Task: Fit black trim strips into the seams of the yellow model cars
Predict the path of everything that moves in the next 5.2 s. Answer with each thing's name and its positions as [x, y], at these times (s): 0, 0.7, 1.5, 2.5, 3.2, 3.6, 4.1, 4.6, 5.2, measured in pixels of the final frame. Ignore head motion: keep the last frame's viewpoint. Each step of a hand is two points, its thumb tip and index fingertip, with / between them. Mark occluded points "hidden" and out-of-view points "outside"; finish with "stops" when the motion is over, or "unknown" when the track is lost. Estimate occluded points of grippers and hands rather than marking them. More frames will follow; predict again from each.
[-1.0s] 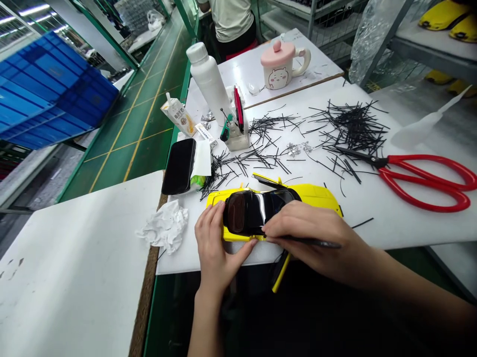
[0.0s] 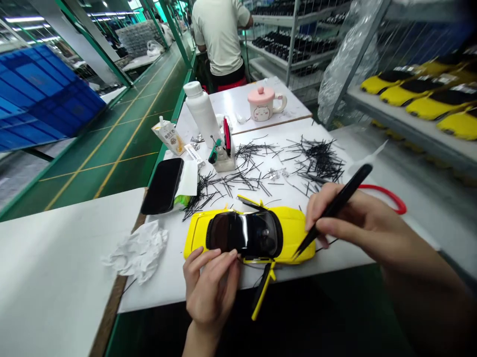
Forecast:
yellow model car: [250, 236] [233, 243] stops
black tweezers: [334, 209] [315, 206] stops
thin black trim strip: hidden hidden hidden [265, 260] [265, 262] [268, 264] [266, 269] [260, 269] hidden
left hand: [229, 256]/[236, 253] [225, 263]/[227, 261] [251, 254]/[251, 255] [260, 265]/[261, 274] [266, 267]/[259, 271] [265, 271]/[262, 280] [259, 274]/[254, 293] [252, 269]/[238, 299] [238, 262]/[238, 281]
right hand: [312, 221]/[312, 221] [287, 171]/[293, 170] [280, 237]/[285, 230] [270, 256]/[274, 261] [272, 259]/[271, 264] [274, 263]/[275, 269] [276, 266]/[277, 273] [273, 269]/[269, 276] [277, 270]/[269, 269]

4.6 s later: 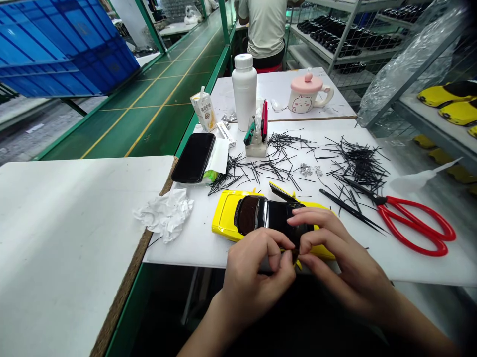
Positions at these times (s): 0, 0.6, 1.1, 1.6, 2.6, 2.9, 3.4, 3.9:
red-handled scissors: [406, 217] [406, 217] [406, 217] [406, 217] [406, 217] [406, 217] [390, 209] hidden
thin black trim strip: [296, 252] hidden hidden hidden [285, 259] [285, 255] hidden hidden
left hand: [284, 251]/[274, 273] [265, 242]/[266, 258] [263, 243]/[263, 252] [265, 240]/[258, 237] [276, 258]/[274, 271] [274, 253]/[269, 268] [266, 241]/[257, 258] [268, 236]/[256, 253]
right hand: [307, 256]/[306, 261] [311, 258]/[307, 254] [288, 248]/[278, 249] [290, 254]/[290, 258] [295, 260]/[292, 265] [295, 260]/[288, 264] [393, 217]/[388, 203] unknown

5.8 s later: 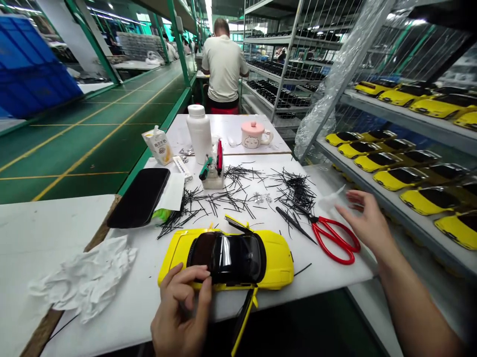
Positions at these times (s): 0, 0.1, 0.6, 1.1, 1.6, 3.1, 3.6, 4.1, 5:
black tweezers: [295, 224] [295, 224] [295, 224] [295, 224] [295, 224] [295, 224] [295, 224] [336, 235] [285, 264]
translucent glue bottle: [332, 198] [328, 199] [266, 311] [253, 320] [253, 319] [343, 206] [335, 208] stops
left hand: [202, 284]/[190, 315] [201, 286]/[192, 318] [202, 298]/[198, 330] [203, 303]/[197, 335] [203, 303]/[197, 335] [200, 300]/[193, 337] [213, 294]/[204, 328] [221, 290]/[209, 323] [222, 296]/[209, 331]
right hand: [333, 206]/[340, 196] [326, 198]/[328, 191] [252, 309]/[246, 315] [237, 308]/[230, 313] [238, 308]/[231, 312] [329, 210]/[331, 195] [324, 220]/[328, 213] [297, 247]/[296, 238] [256, 290]/[258, 285]

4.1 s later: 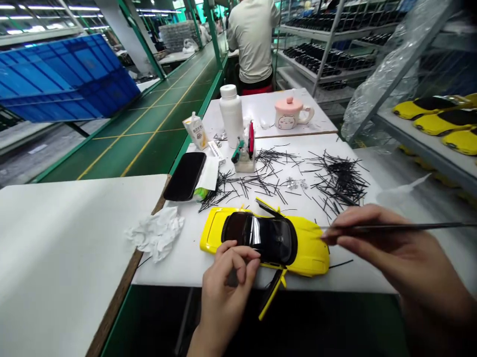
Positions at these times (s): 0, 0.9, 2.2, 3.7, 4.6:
black tweezers: [395, 228] [320, 248] [317, 278] stops
left hand: [251, 260]/[240, 282] [251, 264]/[239, 288] [252, 257]/[241, 244] [254, 258]/[243, 254] [254, 258]/[243, 253]
right hand: [336, 235]/[335, 225] [284, 266]/[287, 263] [282, 275]/[275, 277] stops

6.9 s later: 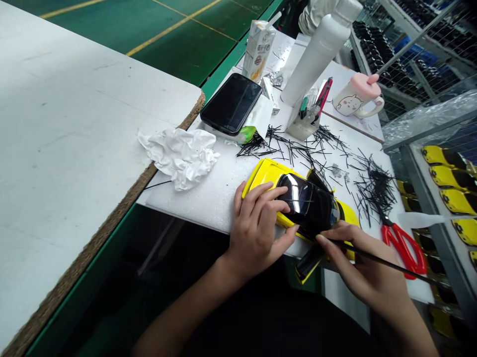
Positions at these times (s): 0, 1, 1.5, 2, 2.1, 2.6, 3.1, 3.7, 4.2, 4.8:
yellow model car: [302, 205] [305, 208] [309, 209] [307, 210] [310, 211] [308, 213] [309, 212] [310, 207] stops
black tweezers: [376, 260] [420, 260] [377, 228] [355, 211] stops
thin metal pick: hidden hidden hidden hidden hidden [320, 98] [381, 95] [364, 220] [345, 234] [341, 236]
left hand: [295, 223]/[288, 215] [294, 223]/[288, 216] [288, 221]/[286, 215] [280, 217]/[283, 214] [278, 217]/[282, 214] [273, 218]/[279, 212] [276, 218]/[287, 208] [282, 220]/[288, 204] [284, 221]/[289, 205] [290, 232]/[291, 210]
right hand: [323, 243]/[323, 247] [337, 238]/[337, 243] unknown

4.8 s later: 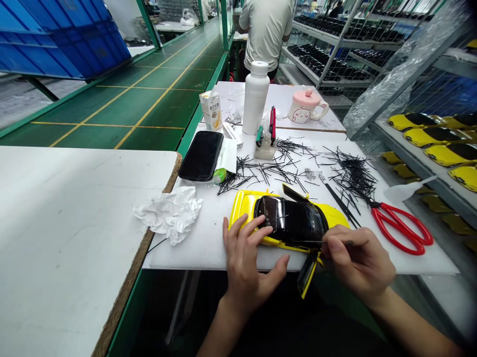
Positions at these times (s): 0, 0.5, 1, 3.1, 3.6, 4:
yellow model car: [289, 223] [290, 224] [292, 228] [290, 233] [274, 219] [268, 226]
thin metal pick: [320, 242] [317, 246] [344, 182] hidden hidden hidden
left hand: [281, 252]/[271, 232] [312, 308]/[277, 241] [294, 284]/[271, 242] [273, 238]/[250, 223] [277, 258]/[269, 218] [265, 265]/[245, 221]
right hand: [327, 242]/[332, 250] [326, 248]/[329, 258] [344, 184]/[346, 188] [354, 273]/[323, 253] [301, 242]/[292, 243] [300, 271]/[292, 271]

